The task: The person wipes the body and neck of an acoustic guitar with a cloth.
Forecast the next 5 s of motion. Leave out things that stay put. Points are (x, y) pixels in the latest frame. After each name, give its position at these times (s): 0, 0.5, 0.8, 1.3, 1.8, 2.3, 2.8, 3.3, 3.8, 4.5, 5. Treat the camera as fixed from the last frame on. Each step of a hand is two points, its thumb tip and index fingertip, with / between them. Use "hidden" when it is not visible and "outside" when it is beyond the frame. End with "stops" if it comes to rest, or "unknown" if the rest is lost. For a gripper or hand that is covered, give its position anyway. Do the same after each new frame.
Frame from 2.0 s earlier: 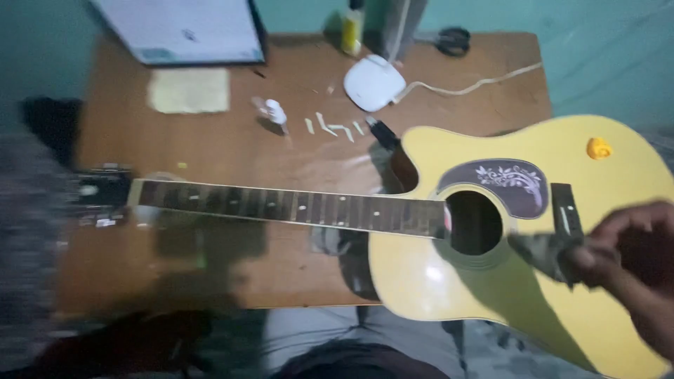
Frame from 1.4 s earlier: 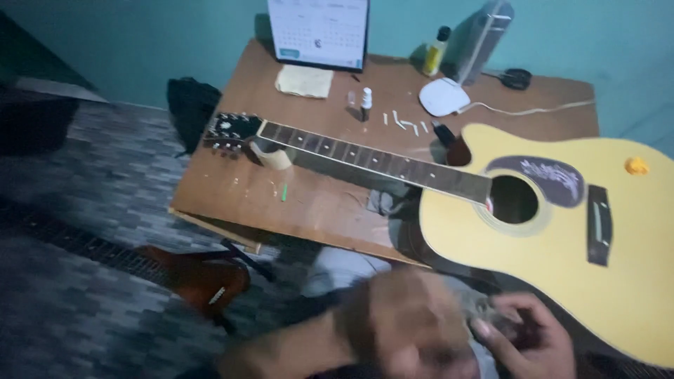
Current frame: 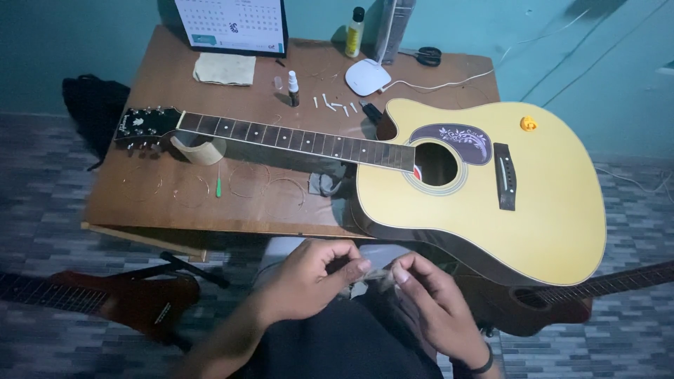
small grey cloth: (378, 277) (383, 245) (408, 179) (390, 188) (381, 182) (414, 189) (466, 201) (447, 219) (384, 204) (461, 181) (384, 116)
left hand: (369, 263)/(360, 279) (364, 234)/(360, 233) (389, 189)/(382, 185) (350, 176)/(348, 129) (351, 167)/(347, 138) (342, 165)/(344, 139) (343, 157)/(348, 137) (379, 198)/(394, 140) (338, 210)/(346, 128) (348, 154)/(345, 131) (344, 161)/(340, 134)
right hand: (397, 272)/(393, 286) (401, 257)/(403, 228) (435, 204)/(423, 193) (365, 224)/(374, 187) (376, 197)/(385, 174) (389, 213)/(415, 180) (411, 224)/(461, 195) (403, 252)/(439, 211) (349, 250)/(368, 197) (423, 203)/(457, 177) (396, 140)/(376, 129)

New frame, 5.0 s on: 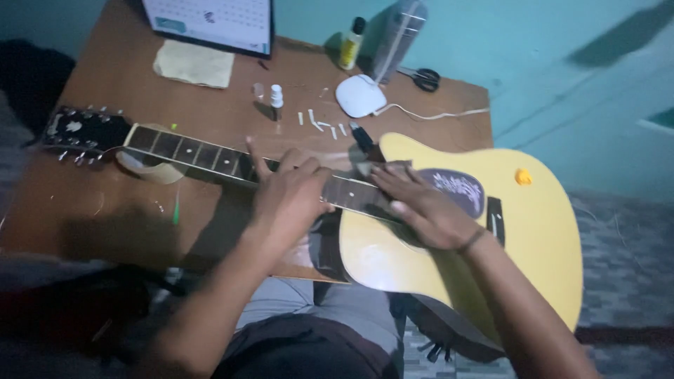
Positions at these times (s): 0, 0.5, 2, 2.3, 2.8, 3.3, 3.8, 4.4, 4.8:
small grey cloth: (381, 168) (348, 162) (418, 167) (399, 206) (418, 250) (428, 171) (429, 162) (420, 151) (468, 163)
left hand: (329, 209)/(328, 176) (326, 203)/(326, 173) (345, 210)/(335, 166) (410, 213)/(402, 229) (413, 254)/(406, 254) (420, 140)/(409, 132) (399, 152)/(385, 150) (349, 218)/(359, 183) (344, 185)/(354, 185)
right hand: (392, 202)/(369, 178) (370, 180)/(342, 170) (429, 184)/(431, 169) (402, 231)/(409, 230) (438, 273)/(455, 247) (456, 168)/(465, 150) (436, 177)/(434, 168) (407, 174)/(414, 139) (436, 178)/(467, 153)

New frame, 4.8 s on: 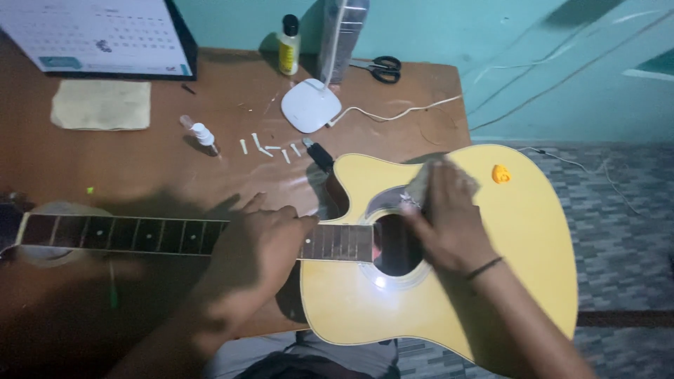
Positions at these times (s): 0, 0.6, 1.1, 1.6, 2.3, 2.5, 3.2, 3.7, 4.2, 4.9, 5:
small grey cloth: (434, 181) (435, 214) (446, 262) (450, 218) (444, 236) (454, 293) (471, 243) (519, 294) (442, 261) (443, 329) (368, 312)
left hand: (291, 240)/(306, 233) (300, 247)/(307, 218) (292, 238)/(322, 221) (302, 244)/(325, 226) (292, 254)/(318, 220) (299, 242)/(318, 234) (293, 260)/(328, 225) (290, 267)/(320, 242) (302, 271)/(312, 235) (283, 245)/(318, 231) (278, 242)/(317, 230)
right hand: (399, 206)/(432, 165) (395, 264)/(429, 205) (406, 296)/(459, 244) (425, 236)/(464, 202) (423, 273)/(454, 221) (421, 338)/(468, 279) (454, 265)/(479, 213) (487, 311)/(534, 275) (395, 305)/(441, 250) (390, 354)/(445, 308) (306, 363)/(356, 300)

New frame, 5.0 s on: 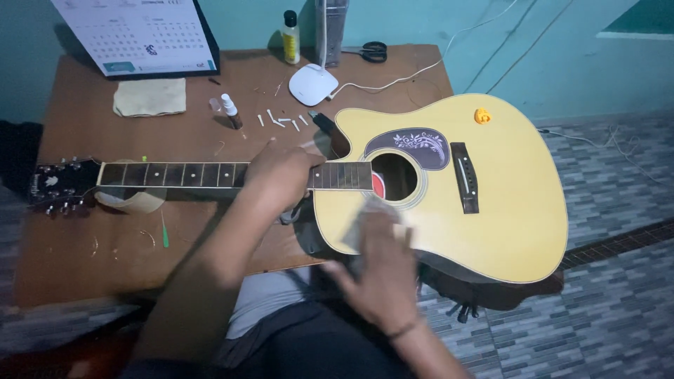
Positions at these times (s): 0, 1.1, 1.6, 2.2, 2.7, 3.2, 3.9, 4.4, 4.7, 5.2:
small grey cloth: (372, 221) (531, 236) (453, 233) (544, 235) (501, 264) (528, 233) (467, 233) (503, 202) (489, 140) (539, 203)
left hand: (293, 170)/(324, 164) (415, 255)/(429, 186) (420, 257)/(424, 190) (414, 246)/(425, 194) (421, 253)/(433, 188) (425, 241)/(435, 184) (418, 253)/(434, 183) (422, 237)/(434, 189) (405, 255)/(429, 194) (407, 256)/(426, 196)
right hand: (323, 263)/(361, 216) (490, 263)/(529, 220) (426, 294)/(447, 229) (529, 269)/(548, 229) (484, 334)/(498, 264) (499, 269)/(528, 223) (452, 288)/(464, 224) (472, 247)/(487, 193) (461, 175)/(469, 135) (507, 235)/(538, 195)

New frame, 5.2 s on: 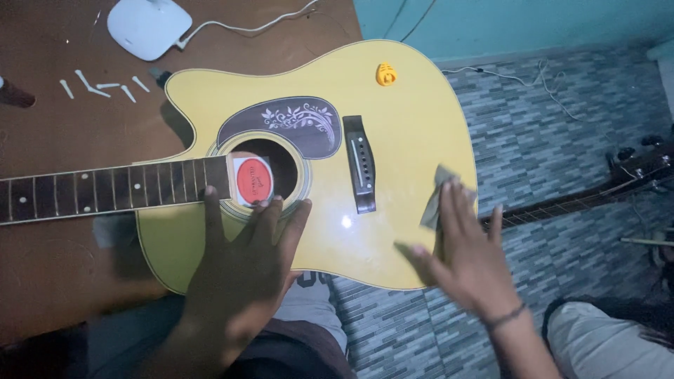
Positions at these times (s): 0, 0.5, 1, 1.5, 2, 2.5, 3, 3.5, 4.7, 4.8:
small grey cloth: (444, 198) (399, 166) (399, 149) (362, 36) (344, 55) (176, 88) (183, 83) (140, 155) (227, 128) (252, 137)
left hand: (291, 275)/(304, 203) (289, 258)/(303, 204) (294, 272)/(304, 203) (294, 257)/(307, 212) (294, 250)/(303, 213) (303, 253)/(307, 212) (310, 262)/(321, 215) (306, 256)/(312, 215) (171, 212)/(160, 182) (168, 220)/(150, 199)
right hand: (404, 245)/(446, 183) (371, 219)/(386, 151) (374, 200)/(389, 132) (374, 52)/(358, 32) (305, 124)/(338, 54) (184, 170)/(166, 92) (195, 144)/(176, 82) (157, 183)/(133, 167) (238, 156)/(231, 141) (245, 154)/(242, 142)

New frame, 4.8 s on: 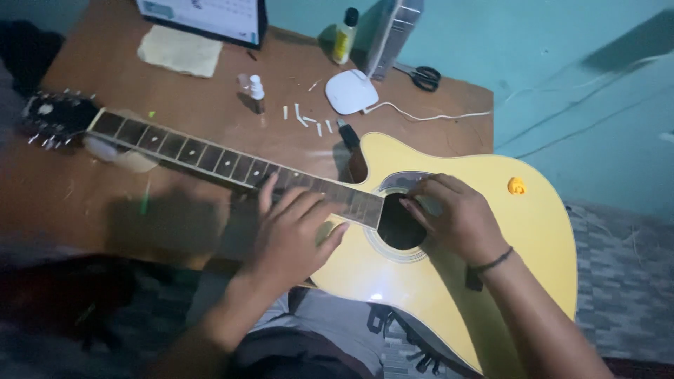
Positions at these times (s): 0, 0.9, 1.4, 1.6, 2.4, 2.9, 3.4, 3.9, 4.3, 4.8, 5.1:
small grey cloth: (419, 196) (430, 277) outside outside (536, 331) (556, 314) (522, 333) (519, 358) (545, 349) (567, 309) (566, 216)
left hand: (346, 228)/(341, 209) (397, 283)/(403, 227) outside outside (455, 349)/(467, 258) (414, 328)/(443, 245) (416, 327)/(439, 244) (418, 329)/(443, 249) (417, 326)/(444, 251) (420, 332)/(436, 250) (411, 335)/(437, 259)
right hand: (408, 205)/(410, 196) (445, 287)/(447, 277) outside outside (500, 352)/(516, 311) (502, 328)/(515, 299) (461, 346)/(502, 310) (450, 367)/(495, 328) (448, 340)/(520, 316) (514, 327)/(550, 291) (523, 232)/(552, 205)

